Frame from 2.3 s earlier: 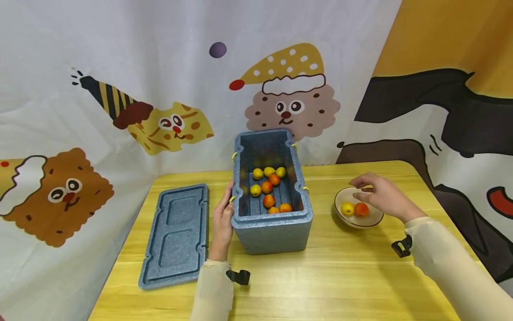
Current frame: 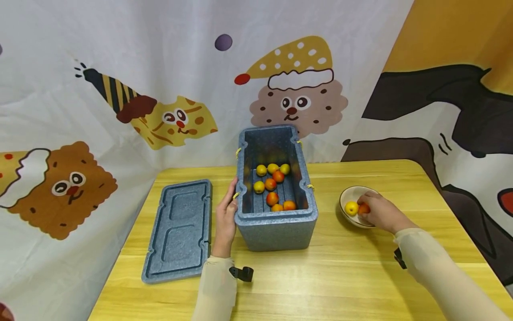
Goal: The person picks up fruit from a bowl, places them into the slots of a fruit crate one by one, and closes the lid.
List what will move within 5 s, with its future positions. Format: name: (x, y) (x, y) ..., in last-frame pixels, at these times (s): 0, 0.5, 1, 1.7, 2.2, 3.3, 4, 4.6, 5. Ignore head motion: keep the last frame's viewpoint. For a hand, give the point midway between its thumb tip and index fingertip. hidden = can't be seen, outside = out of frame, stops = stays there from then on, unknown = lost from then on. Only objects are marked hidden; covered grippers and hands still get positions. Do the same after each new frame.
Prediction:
red-orange peach: (363, 209) (363, 210) (371, 196) (358, 163) (329, 140) (285, 135) (276, 141) (278, 146) (283, 167)
right hand: (360, 211) (361, 212) (366, 198) (354, 165) (325, 143) (281, 136) (272, 144) (275, 151) (276, 150)

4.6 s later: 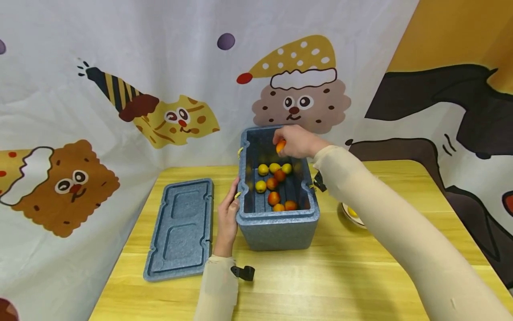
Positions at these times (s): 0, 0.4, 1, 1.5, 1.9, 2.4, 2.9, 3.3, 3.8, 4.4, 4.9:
red-orange peach: (281, 146) (285, 167) (292, 198) stops
right hand: (277, 150) (278, 149) (280, 145) (287, 135) (319, 136) (363, 148) (373, 167) (366, 184) (360, 199) (356, 208) (354, 209)

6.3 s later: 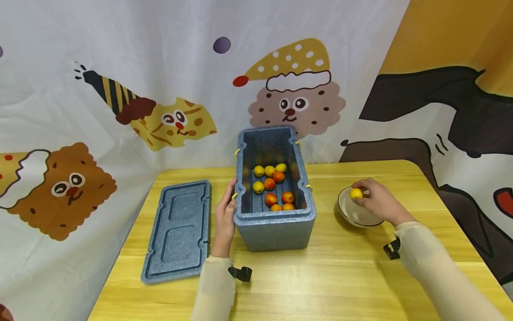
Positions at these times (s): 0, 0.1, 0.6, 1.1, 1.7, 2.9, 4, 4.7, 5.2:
small yellow lemon: (356, 194) (356, 191) (345, 167) (304, 148) (278, 140) (271, 152) (280, 187) stops
right hand: (355, 194) (355, 190) (343, 167) (301, 149) (275, 141) (269, 151) (271, 149) (269, 160) (262, 200)

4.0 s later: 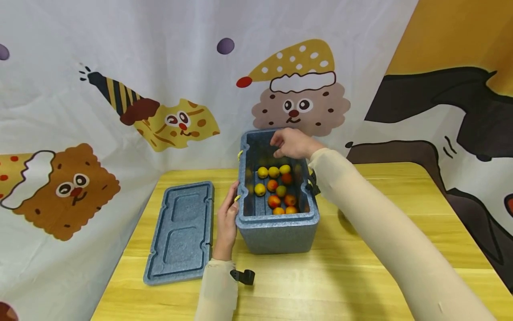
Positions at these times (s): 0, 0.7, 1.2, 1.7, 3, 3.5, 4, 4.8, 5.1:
blue-gray foam crate lid: (181, 232) (181, 232) (181, 232) (181, 232) (183, 230) (182, 232) (177, 231) (159, 201) (190, 182)
left hand: (237, 193) (238, 193) (233, 194) (186, 212) (152, 240) (153, 244) (143, 244) (119, 217) (145, 198)
right hand: (274, 151) (272, 162) (265, 202) (227, 237) (210, 234) (209, 235) (206, 232) (195, 200) (228, 182)

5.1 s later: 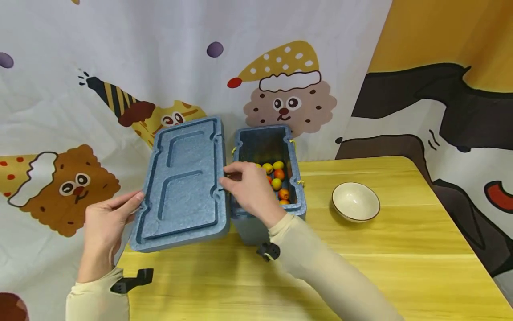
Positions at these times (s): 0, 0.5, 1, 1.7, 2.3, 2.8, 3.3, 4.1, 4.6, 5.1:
blue-gray foam crate lid: (184, 178) (242, 163) (267, 156) (265, 108) (274, 112) (260, 114) (256, 143) (262, 145) (263, 150) (263, 155)
left hand: (143, 194) (204, 172) (230, 166) (227, 140) (224, 144) (213, 149) (195, 147) (216, 150) (225, 152) (228, 156)
right hand: (219, 176) (279, 161) (306, 153) (323, 128) (322, 127) (319, 124) (314, 134) (308, 132) (301, 140) (297, 146)

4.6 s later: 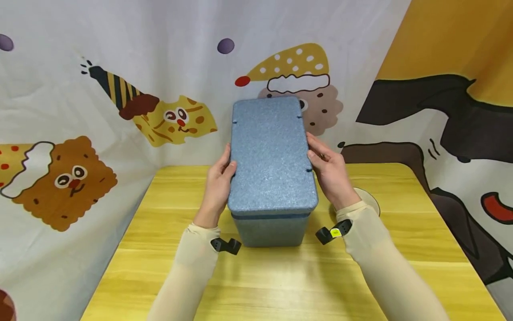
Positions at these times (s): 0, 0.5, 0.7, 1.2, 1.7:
blue-gray foam crate lid: (271, 151) (269, 155) (269, 159) (270, 161) hidden
right hand: (310, 142) (305, 148) (301, 153) (303, 155) unknown

